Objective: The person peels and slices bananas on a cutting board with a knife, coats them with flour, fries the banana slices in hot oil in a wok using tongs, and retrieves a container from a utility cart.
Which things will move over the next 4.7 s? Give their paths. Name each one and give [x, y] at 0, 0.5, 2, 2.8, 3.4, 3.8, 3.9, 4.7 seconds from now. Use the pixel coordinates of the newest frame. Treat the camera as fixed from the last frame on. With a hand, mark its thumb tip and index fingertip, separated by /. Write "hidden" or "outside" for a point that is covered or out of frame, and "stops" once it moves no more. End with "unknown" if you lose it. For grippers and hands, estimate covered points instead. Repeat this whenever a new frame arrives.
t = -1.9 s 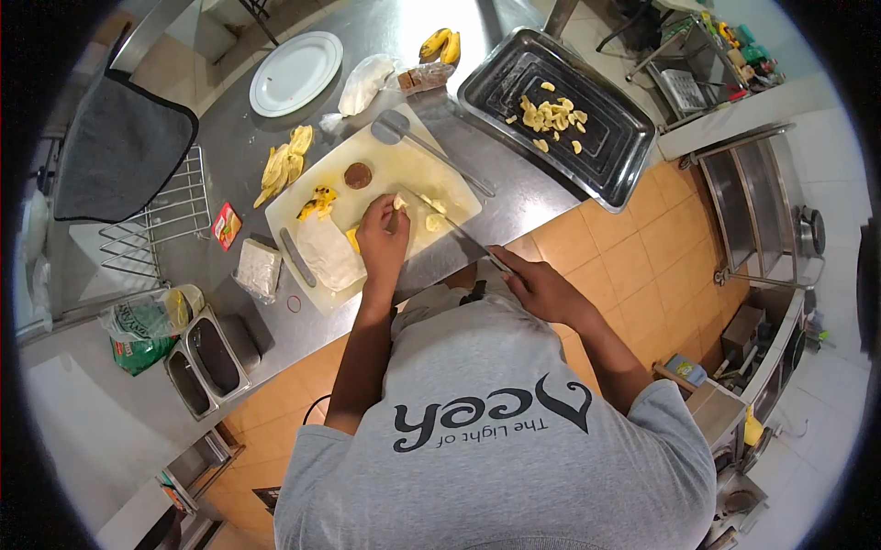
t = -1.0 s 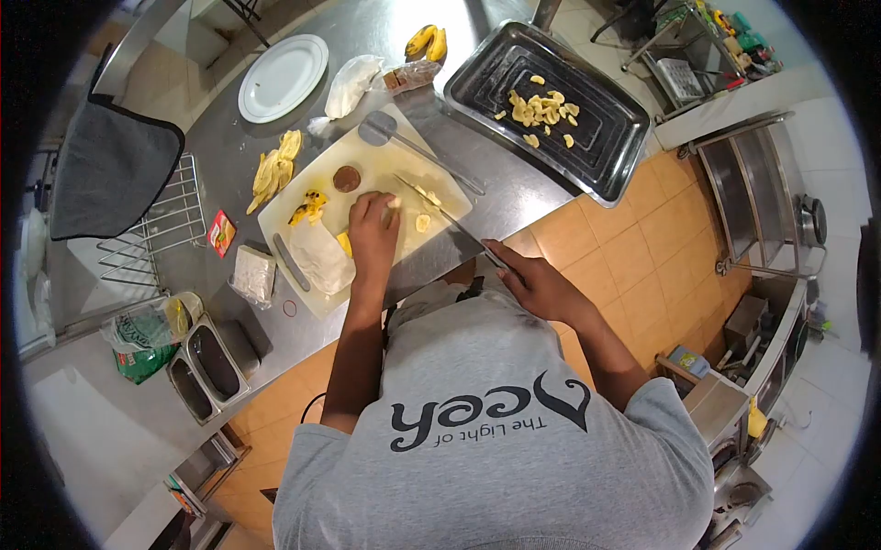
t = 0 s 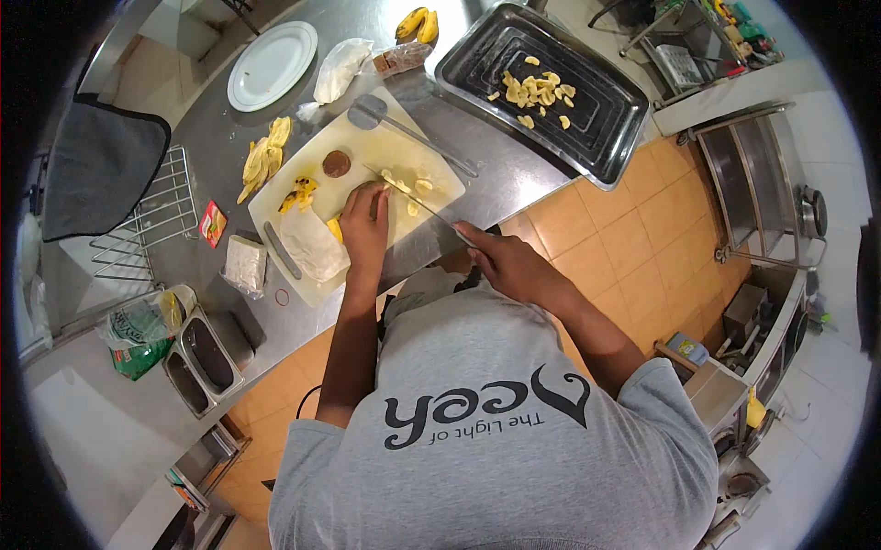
large steel kitchen knife: [440, 217] [452, 232] [443, 225] [455, 224] [451, 226] [450, 225] [447, 222] [457, 229]
right hand: [475, 254]/[457, 222] [489, 268]/[470, 233] [473, 256]/[455, 222] [492, 262]/[473, 226] [486, 258]/[466, 224] [484, 256]/[465, 223] [482, 252]/[462, 218] [488, 258]/[474, 238]

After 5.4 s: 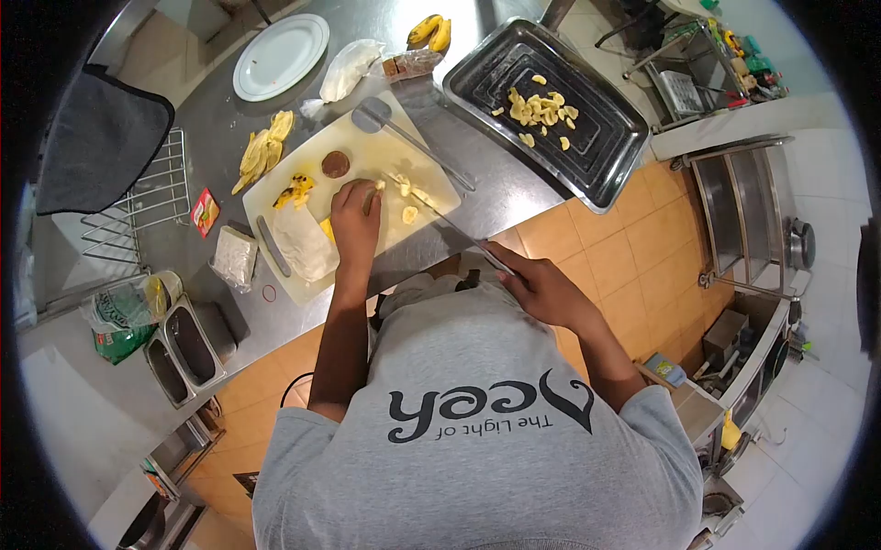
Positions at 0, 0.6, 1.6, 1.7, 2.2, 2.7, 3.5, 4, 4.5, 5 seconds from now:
large steel kitchen knife: [465, 235] [443, 223] [452, 233] [450, 233] [458, 236] [497, 229] [613, 123] [618, 127] [631, 138] [621, 135]
peeled banana pieces: [380, 186] [381, 186] [383, 193] [383, 192] [387, 189] [406, 197] [419, 187] [442, 178] stops
left hand: [377, 195]/[371, 182] [376, 195]/[372, 186] [372, 197]/[359, 177] [373, 198]/[359, 177] [371, 197]/[359, 175] [377, 191]/[371, 173] [428, 200]/[408, 166] [575, 121]/[580, 87] [576, 107]/[588, 81] [553, 96]/[566, 87]
right hand: [502, 275]/[487, 241] [472, 260]/[459, 227] [483, 267]/[468, 236] [483, 267]/[468, 238] [494, 268]/[478, 240] [543, 273]/[524, 239] [651, 159]/[639, 131] [646, 172]/[641, 141] [648, 180]/[648, 154] [643, 182]/[642, 157]

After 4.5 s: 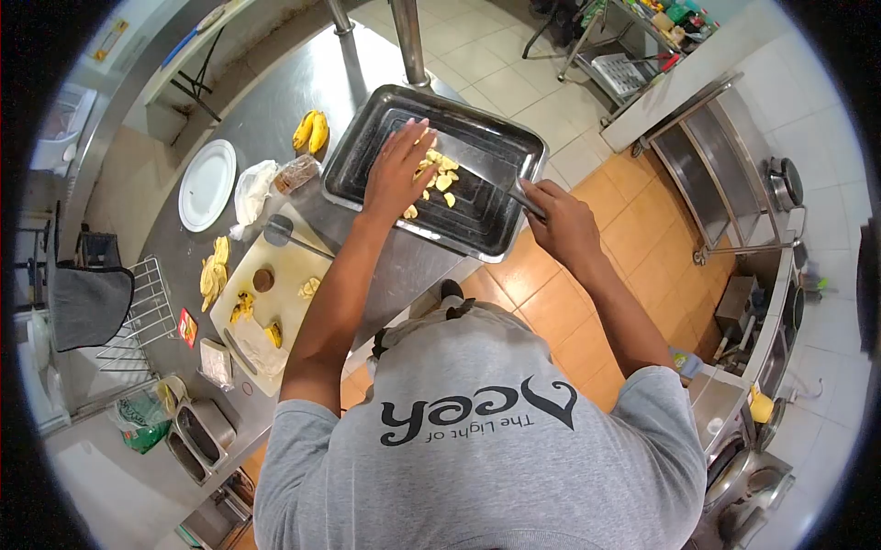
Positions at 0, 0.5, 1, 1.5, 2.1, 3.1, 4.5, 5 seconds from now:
large steel kitchen knife: [497, 175] [485, 176] [505, 197] [509, 201] [412, 287] [424, 342] [422, 335] [442, 331]
peeled banana pieces: [310, 289] [310, 289] [310, 289] [310, 289] [317, 304] [315, 316] [323, 303] [398, 162]
left hand: [435, 165]/[434, 134] [410, 163]/[418, 148] [413, 167]/[407, 149] [288, 275]/[279, 260] [330, 309]/[328, 288] [318, 320]/[325, 292] [319, 313]/[316, 302] [398, 179]/[389, 160]
right hand: [530, 212]/[522, 183] [524, 217]/[517, 189] [543, 219]/[516, 226] [540, 227]/[516, 231] [453, 314]/[444, 312] [442, 379]/[434, 369] [440, 369]/[432, 360] [459, 367]/[450, 358]

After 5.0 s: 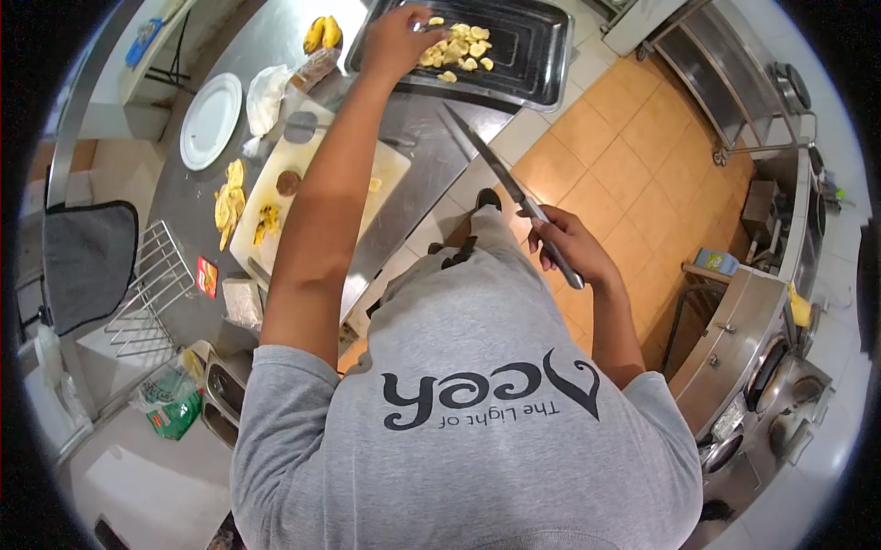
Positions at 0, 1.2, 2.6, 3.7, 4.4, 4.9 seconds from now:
large steel kitchen knife: [509, 184] [454, 128] [396, 116] [412, 117] stops
plastic bag of white flour: [266, 99] [266, 99] [265, 100] [507, 66] [479, 13] outside
peeled banana pieces: [431, 26] [453, 48] stops
left hand: [439, 32]/[426, 18] [448, 50]/[436, 36] [262, 98]/[249, 96] [447, 53]/[435, 44] outside [473, 7]/outside
right hand: [536, 221]/[521, 217] [493, 157]/[482, 128] [445, 150]/[438, 127] [514, 87]/[511, 78] [484, 5]/[485, 7] outside

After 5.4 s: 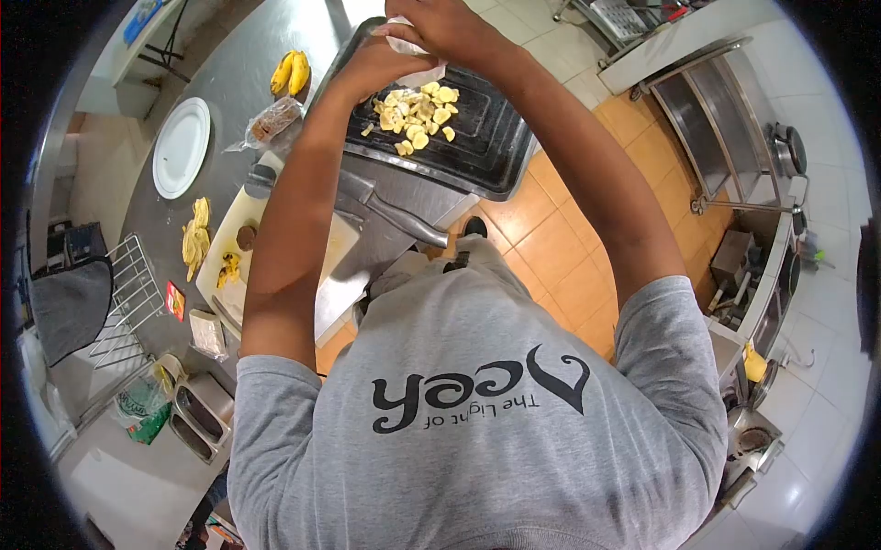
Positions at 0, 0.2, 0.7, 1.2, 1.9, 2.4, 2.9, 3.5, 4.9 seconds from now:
plastic bag of white flour: [416, 58] [415, 60] [411, 60] [412, 58] [422, 59] [409, 58] [416, 55] [407, 51] [409, 41]
left hand: [439, 67]/[423, 48] [436, 67]/[419, 52] [435, 64]/[418, 50] [431, 64]/[415, 48] [440, 74]/[437, 35] [434, 47]/[422, 34] [438, 40]/[440, 20] [418, 4]/[413, 16] outside/[419, 12]
right hand: [391, 30]/[397, 11] [389, 32]/[393, 11] [390, 35]/[396, 14] [393, 37]/[394, 18] [422, 52]/[407, 35] [410, 36]/[395, 24] [433, 35]/outside [393, 93]/[403, 52] [396, 86]/[401, 56]

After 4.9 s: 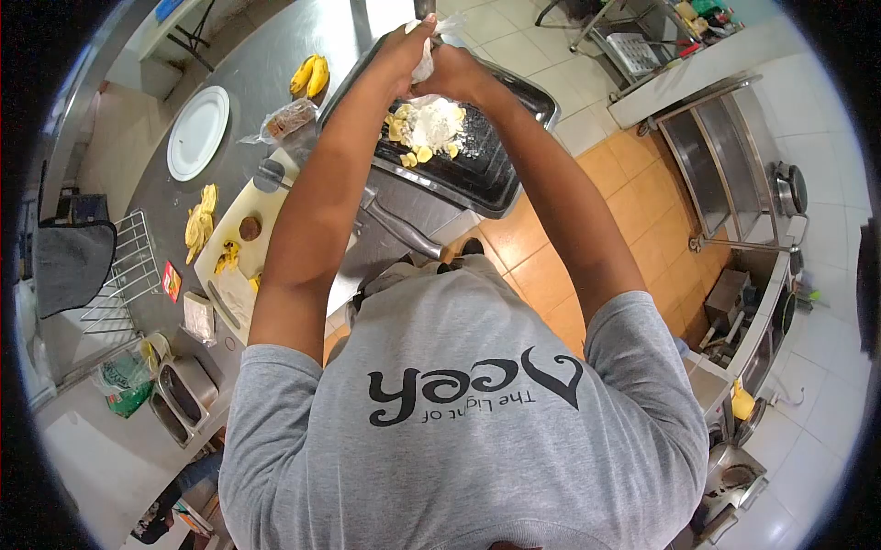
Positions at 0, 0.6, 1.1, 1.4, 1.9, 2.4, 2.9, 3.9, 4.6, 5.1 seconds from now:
plastic bag of white flour: [424, 58] [428, 71] [417, 47] [407, 53] [407, 53] [401, 61] [412, 56] [379, 86] [182, 206] [150, 258]
left hand: [435, 19]/[437, 31] [436, 26]/[429, 34] [441, 29]/[398, 29] [424, 28]/[388, 30] [415, 25]/[386, 24] [404, 28]/[385, 29] [417, 25]/[402, 25] [351, 59]/[349, 63] [168, 199]/[168, 196] [136, 262]/[136, 268]
right hand: [407, 99]/[415, 72] [432, 90]/[428, 70] [400, 89]/[403, 58] [397, 84]/[402, 69] [396, 82]/[400, 70] [389, 99]/[385, 66] [400, 83]/[396, 56] [390, 105]/[373, 68] [203, 207]/[185, 173] [344, 262]/[330, 243]

